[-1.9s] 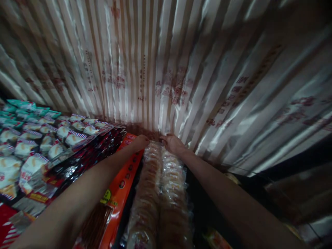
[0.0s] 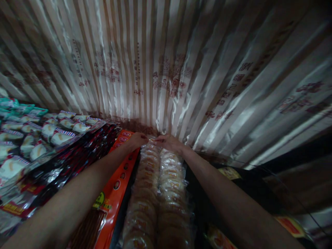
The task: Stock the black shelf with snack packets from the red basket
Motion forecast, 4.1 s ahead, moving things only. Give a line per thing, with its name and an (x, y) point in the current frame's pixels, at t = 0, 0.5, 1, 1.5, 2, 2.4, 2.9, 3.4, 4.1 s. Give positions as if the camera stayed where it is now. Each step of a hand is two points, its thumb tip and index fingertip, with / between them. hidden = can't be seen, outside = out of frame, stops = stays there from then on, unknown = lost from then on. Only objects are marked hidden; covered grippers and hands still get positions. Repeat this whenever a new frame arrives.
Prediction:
row of clear-wrapped round rice cracker packets: (146, 187) (145, 187) (145, 190) (144, 193) (144, 195) (143, 197) (143, 199) stops
left hand: (147, 141)/(147, 143) (147, 140)/(147, 141) (146, 138)/(145, 139) (144, 144)/(146, 145) (145, 144)/(146, 148) (143, 149)/(144, 146) (143, 148)/(142, 148) (142, 154)/(142, 154) (143, 162)/(145, 163)
right hand: (155, 143)/(156, 144) (158, 141)/(156, 140) (156, 146)/(156, 147) (159, 144)/(156, 143) (156, 152)/(155, 154) (158, 149)/(156, 149) (156, 158)/(156, 161) (156, 157)/(155, 159) (155, 167)/(155, 168)

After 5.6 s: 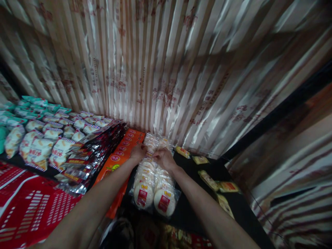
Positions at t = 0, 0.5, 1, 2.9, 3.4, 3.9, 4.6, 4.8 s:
right hand: (154, 158)/(153, 160) (155, 158)/(153, 158) (158, 158)/(156, 156) (156, 167)/(155, 170) (155, 168)/(153, 167) (155, 169)/(154, 169) (155, 176)/(155, 176) (161, 185)/(159, 182)

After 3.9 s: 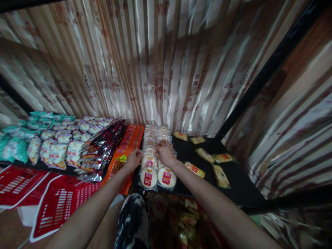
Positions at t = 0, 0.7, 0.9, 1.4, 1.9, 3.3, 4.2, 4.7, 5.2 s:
left hand: (143, 155)/(142, 155) (148, 179)/(149, 166) (147, 179)/(149, 166) (153, 186)/(149, 168) (151, 181)/(148, 165) unknown
right hand: (156, 153)/(156, 154) (157, 158)/(156, 158) (161, 163)/(160, 162) (168, 186)/(164, 180) (172, 184)/(169, 175) (172, 127)/(169, 126) (169, 129)/(169, 132) stops

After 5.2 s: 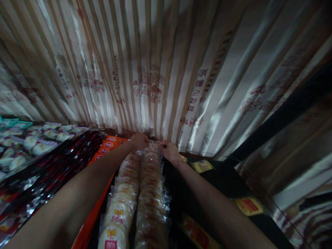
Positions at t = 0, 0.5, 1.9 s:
row of clear-wrapped round rice cracker packets: (152, 190) (151, 192) (152, 197)
right hand: (161, 145)/(158, 147) (159, 146)/(159, 149) (156, 155)/(156, 157)

